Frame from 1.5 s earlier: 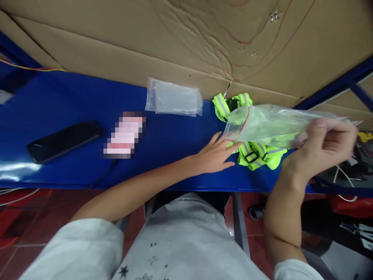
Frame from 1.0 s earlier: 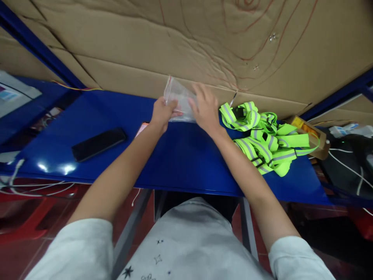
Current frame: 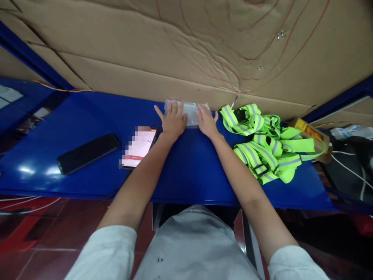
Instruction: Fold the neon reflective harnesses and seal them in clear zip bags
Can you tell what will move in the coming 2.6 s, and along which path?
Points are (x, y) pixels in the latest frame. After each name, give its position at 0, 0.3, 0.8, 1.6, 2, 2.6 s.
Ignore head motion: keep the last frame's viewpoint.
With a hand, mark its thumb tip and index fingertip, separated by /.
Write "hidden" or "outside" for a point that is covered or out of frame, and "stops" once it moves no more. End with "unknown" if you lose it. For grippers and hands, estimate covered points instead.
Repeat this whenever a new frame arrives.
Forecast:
neon reflective harness: (254, 160) (254, 160) (257, 158) (220, 168) (226, 170) (226, 170)
left hand: (187, 115)/(184, 102) (188, 106)/(186, 96) (248, 166)/(244, 146) (192, 200)/(201, 195) (198, 192)/(208, 179) (201, 195)/(205, 186)
right hand: (197, 111)/(196, 104) (205, 153)/(202, 139) (253, 179)/(259, 165) (241, 149)/(237, 140) (228, 189)/(223, 176) (208, 201)/(209, 176)

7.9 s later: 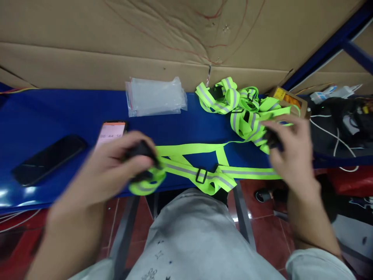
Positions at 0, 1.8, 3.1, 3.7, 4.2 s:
neon reflective harness: (198, 166) (203, 116) (189, 140) (183, 127) (180, 137)

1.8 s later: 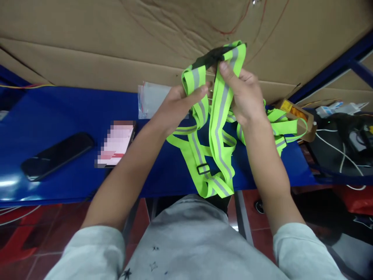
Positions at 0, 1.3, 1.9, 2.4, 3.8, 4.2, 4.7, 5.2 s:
neon reflective harness: (213, 124) (198, 148) (194, 134) (190, 144) (184, 121) (181, 117) (170, 99) (160, 94)
left hand: (213, 90)/(212, 88) (206, 133)/(206, 128) (210, 142)/(215, 143) (202, 139)/(211, 134) (203, 115)/(208, 111) (196, 104)/(197, 95) (180, 91)/(184, 76) (159, 76)/(156, 57)

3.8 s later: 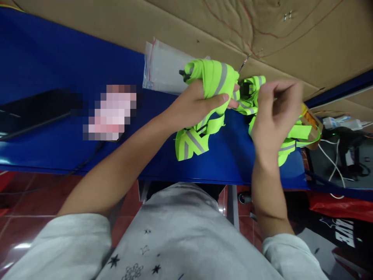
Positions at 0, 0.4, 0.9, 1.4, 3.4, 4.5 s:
neon reflective harness: (207, 101) (202, 95) (199, 68) (190, 55) (192, 192) (217, 182)
left hand: (234, 98)/(238, 95) (233, 81)/(234, 70) (219, 58)/(231, 36) (199, 24)/outside (209, 244)/(216, 224) (231, 204)/(237, 188)
right hand: (251, 88)/(249, 88) (221, 121)/(221, 116) (208, 125)/(211, 111) (197, 132)/(207, 111) (199, 214)/(184, 196) (219, 190)/(213, 188)

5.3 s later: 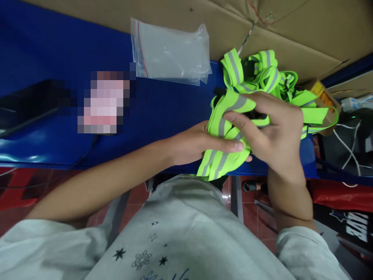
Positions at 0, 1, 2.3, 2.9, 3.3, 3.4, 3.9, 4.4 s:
neon reflective harness: (226, 134) (212, 136) (213, 121) (211, 131) (208, 133) (210, 132) (217, 127) (215, 125)
left hand: (250, 150)/(248, 143) (227, 149)/(227, 151) (233, 135)/(232, 143) (224, 150)/(220, 153) (228, 144)/(229, 146) (231, 141)/(230, 148) (227, 150)/(225, 151) (221, 140)/(219, 145)
right hand: (227, 116)/(224, 108) (208, 142)/(202, 114) (219, 108)/(219, 114) (222, 114)/(214, 109) (210, 127)/(206, 109) (213, 123)/(209, 107) (226, 113)/(223, 115) (226, 108)/(226, 95)

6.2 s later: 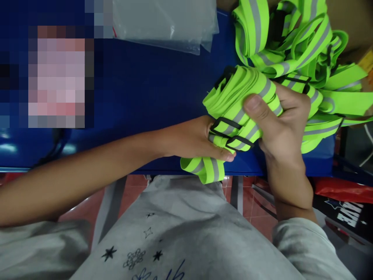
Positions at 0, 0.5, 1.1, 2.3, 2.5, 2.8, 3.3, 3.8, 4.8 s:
clear zip bag: (163, 18) (163, 18) (163, 18) (163, 18) (163, 18) (163, 18) (163, 18) (166, 13) (209, 35)
neon reflective harness: (236, 113) (236, 114) (224, 105) (243, 87) (239, 88) (238, 92) (241, 102) (258, 87) (282, 69)
left hand: (233, 159)/(235, 151) (222, 156)/(220, 150) (228, 142)/(218, 137) (235, 97)/(238, 73) (238, 100)/(238, 86) (233, 105)/(205, 103) (229, 116)/(208, 115) (128, 33)/outside (201, 20)/outside
right hand: (242, 91)/(239, 96) (246, 95)/(245, 90) (237, 113)/(228, 76) (244, 85)/(242, 74) (258, 80)/(235, 70) (232, 107)/(225, 77) (231, 118)/(231, 84) (251, 91)/(248, 69) (279, 67)/(277, 50)

